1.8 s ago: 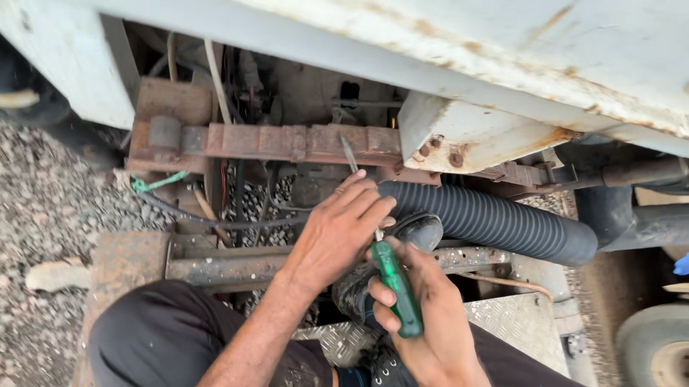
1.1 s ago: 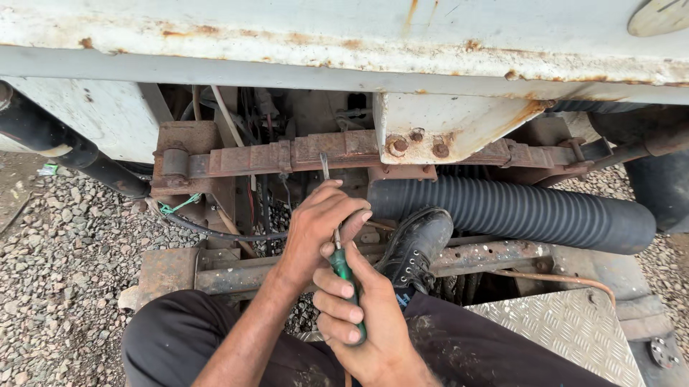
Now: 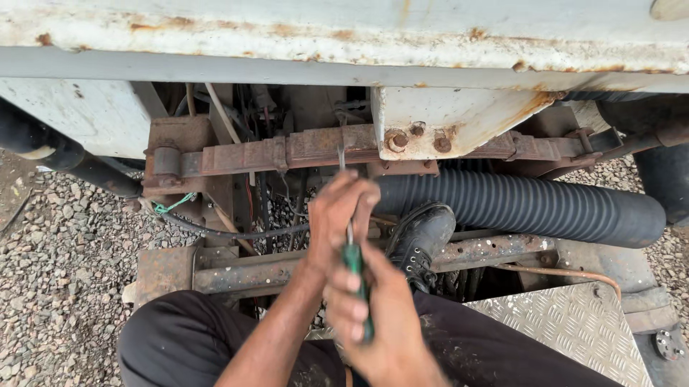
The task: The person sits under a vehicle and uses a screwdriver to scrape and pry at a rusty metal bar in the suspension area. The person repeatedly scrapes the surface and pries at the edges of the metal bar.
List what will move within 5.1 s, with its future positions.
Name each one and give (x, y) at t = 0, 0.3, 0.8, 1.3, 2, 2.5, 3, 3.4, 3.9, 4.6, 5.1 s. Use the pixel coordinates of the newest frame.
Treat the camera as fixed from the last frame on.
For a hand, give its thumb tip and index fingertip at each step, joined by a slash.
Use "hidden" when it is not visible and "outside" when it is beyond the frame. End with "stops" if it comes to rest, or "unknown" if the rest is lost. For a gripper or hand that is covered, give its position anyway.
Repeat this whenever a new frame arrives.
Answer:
green-handled flathead screwdriver: (351, 243) (355, 246) (353, 218) (354, 253) (353, 247) (348, 223) (342, 224) (343, 233) (343, 231) (357, 251) (368, 232)
left hand: (371, 184)/(373, 189) (373, 182)/(371, 184) (383, 182)/(378, 181) (372, 187)/(369, 188) (385, 203)/(377, 200) (369, 178)/(367, 174) (359, 189)/(361, 183) (361, 182)/(362, 175) (361, 193)/(366, 184) (386, 211)/(383, 198) (389, 177)/(385, 180)
right hand: (364, 232)/(339, 233) (373, 236)/(350, 239) (368, 224)/(345, 227) (373, 245)/(353, 252) (370, 241)/(350, 252) (360, 216)/(340, 225) (349, 224)/(335, 237) (346, 220)/(332, 233) (352, 218)/(338, 231) (373, 251)/(350, 258) (379, 217)/(357, 223)

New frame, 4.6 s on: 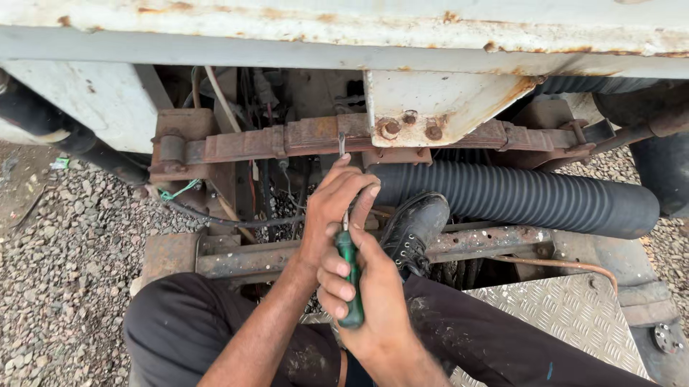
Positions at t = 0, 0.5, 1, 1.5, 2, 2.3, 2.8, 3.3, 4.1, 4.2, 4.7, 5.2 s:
green-handled flathead screwdriver: (346, 229) (356, 211) (361, 205) (359, 222) (350, 206) (353, 213) (360, 214) (355, 221) (360, 212) (361, 213) (369, 208) (360, 209)
left hand: (373, 191)/(371, 180) (378, 160)/(374, 163) (385, 161)/(384, 152) (377, 154)/(371, 159) (381, 172)/(371, 176) (385, 172)/(377, 169) (384, 166)/(381, 152) (382, 194)/(381, 162) (355, 200)/(369, 173) (328, 192)/(355, 178) (401, 312)/(403, 248) (379, 268)/(368, 268)
right hand: (361, 228)/(339, 235) (365, 195)/(344, 200) (375, 206)/(356, 210) (375, 205)/(358, 212) (362, 209)/(348, 219) (364, 211)/(348, 219) (367, 203)/(352, 212) (366, 200)/(350, 210) (374, 217)/(355, 227) (371, 214)/(354, 224) (398, 220)/(377, 211) (373, 167)/(359, 167)

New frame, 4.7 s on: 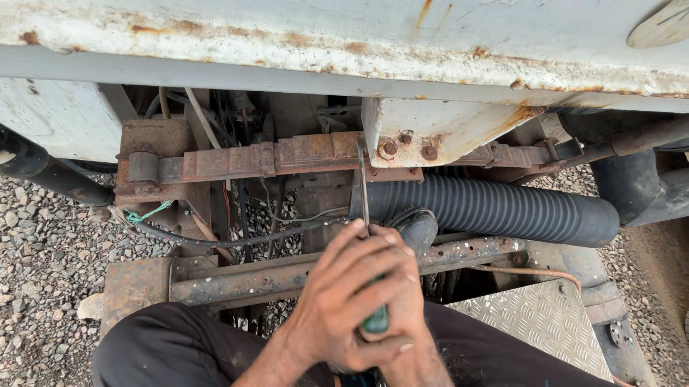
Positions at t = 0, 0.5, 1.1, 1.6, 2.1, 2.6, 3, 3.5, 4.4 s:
green-handled flathead screwdriver: (367, 231) (360, 234) (357, 253) (360, 270) (363, 237) (364, 251) (359, 247) (358, 242) (349, 226)
left hand: (413, 349)/(410, 278) (388, 301)/(373, 300) (398, 302)/(381, 300) (401, 355)/(382, 338) (391, 310)/(379, 306) (386, 312)/(382, 310) (384, 309)/(376, 310) (386, 307)/(378, 308) (378, 285)/(374, 285)
right hand: (392, 240)/(370, 231) (369, 187)/(355, 188) (353, 218)/(358, 228) (363, 224)/(354, 234) (369, 193)/(366, 203) (365, 190)/(363, 201) (363, 188)/(357, 199) (359, 189)/(354, 199) (346, 184)/(340, 194)

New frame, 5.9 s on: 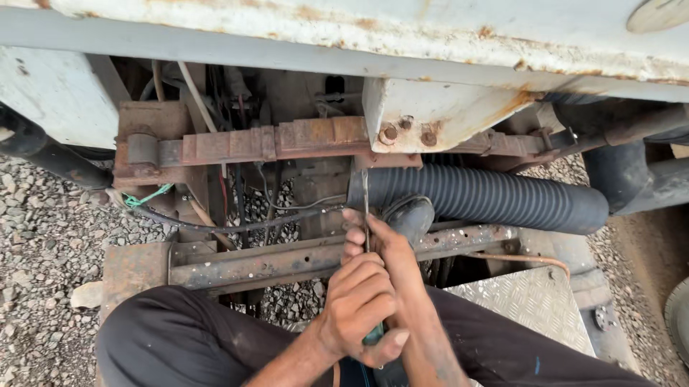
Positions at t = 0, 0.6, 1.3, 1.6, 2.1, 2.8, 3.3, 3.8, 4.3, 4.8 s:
green-handled flathead screwdriver: (369, 254) (368, 251) (342, 259) (333, 248) (350, 244) (348, 239) (336, 227) (321, 208) (324, 234) (326, 231)
left hand: (405, 334)/(384, 311) (322, 228)/(337, 212) (336, 219)/(351, 214) (318, 200)/(334, 193) (327, 197)/(319, 168) (346, 200)/(351, 178) (336, 195)/(336, 182) (323, 190)/(323, 172) (323, 198)/(322, 179) (326, 197)/(329, 172)
right hand: (368, 218)/(348, 220) (372, 229)/(355, 218) (340, 251)/(330, 237) (327, 260)/(323, 221) (351, 250)/(352, 217) (345, 232)/(346, 201) (327, 231)/(331, 194) (321, 232)/(325, 196) (326, 242)/(328, 205) (321, 242)/(328, 204)

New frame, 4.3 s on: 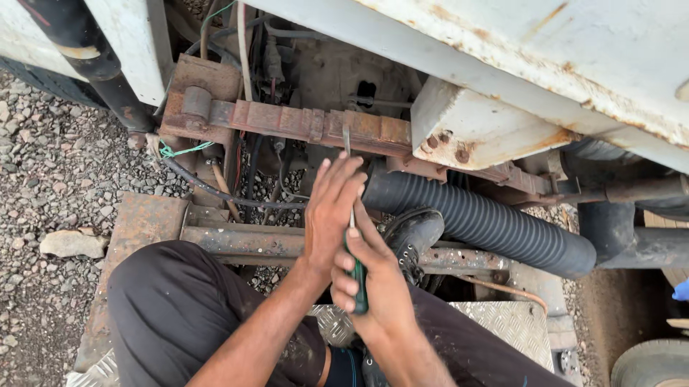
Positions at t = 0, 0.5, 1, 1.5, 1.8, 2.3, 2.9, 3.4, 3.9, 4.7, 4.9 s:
green-handled flathead screwdriver: (352, 223) (355, 220) (358, 200) (347, 224) (336, 227) (338, 230) (341, 220) (340, 197) (346, 243) (350, 193) (346, 225)
left hand: (358, 189)/(361, 170) (361, 188)/(370, 166) (364, 184)/(371, 162) (352, 191)/(361, 168) (348, 203)/(350, 172) (353, 200)/(354, 174) (352, 183)/(353, 172) (359, 164)/(348, 166) (353, 201)/(348, 192) (366, 157)/(357, 153) (363, 174)/(355, 170)
right hand: (355, 229)/(358, 197) (354, 228)/(360, 195) (358, 217)/(362, 186) (353, 226)/(351, 197) (351, 239)/(337, 222) (351, 239)/(326, 254) (350, 213)/(328, 232) (350, 199)/(330, 219) (359, 239)/(342, 258) (357, 188)/(338, 207) (358, 210)/(336, 231)

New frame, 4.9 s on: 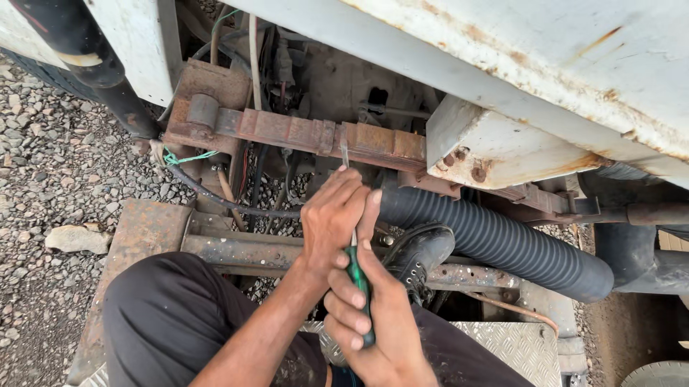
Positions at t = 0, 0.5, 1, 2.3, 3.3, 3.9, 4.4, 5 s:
green-handled flathead screwdriver: (353, 244) (348, 216) (345, 220) (343, 241) (353, 246) (350, 252) (344, 221) (342, 228)
left hand: (373, 190)/(365, 186) (367, 176)/(359, 185) (366, 184)/(365, 175) (362, 185)/(358, 182) (375, 225)/(361, 220) (375, 197)/(368, 203) (366, 171)/(361, 185) (367, 170)/(370, 176)
right hand: (367, 230)/(343, 251) (355, 215)/(336, 235) (361, 230)/(341, 248) (355, 233)/(331, 252) (363, 227)/(356, 235) (362, 256)/(337, 279) (357, 215)/(329, 232) (354, 211)/(326, 230)

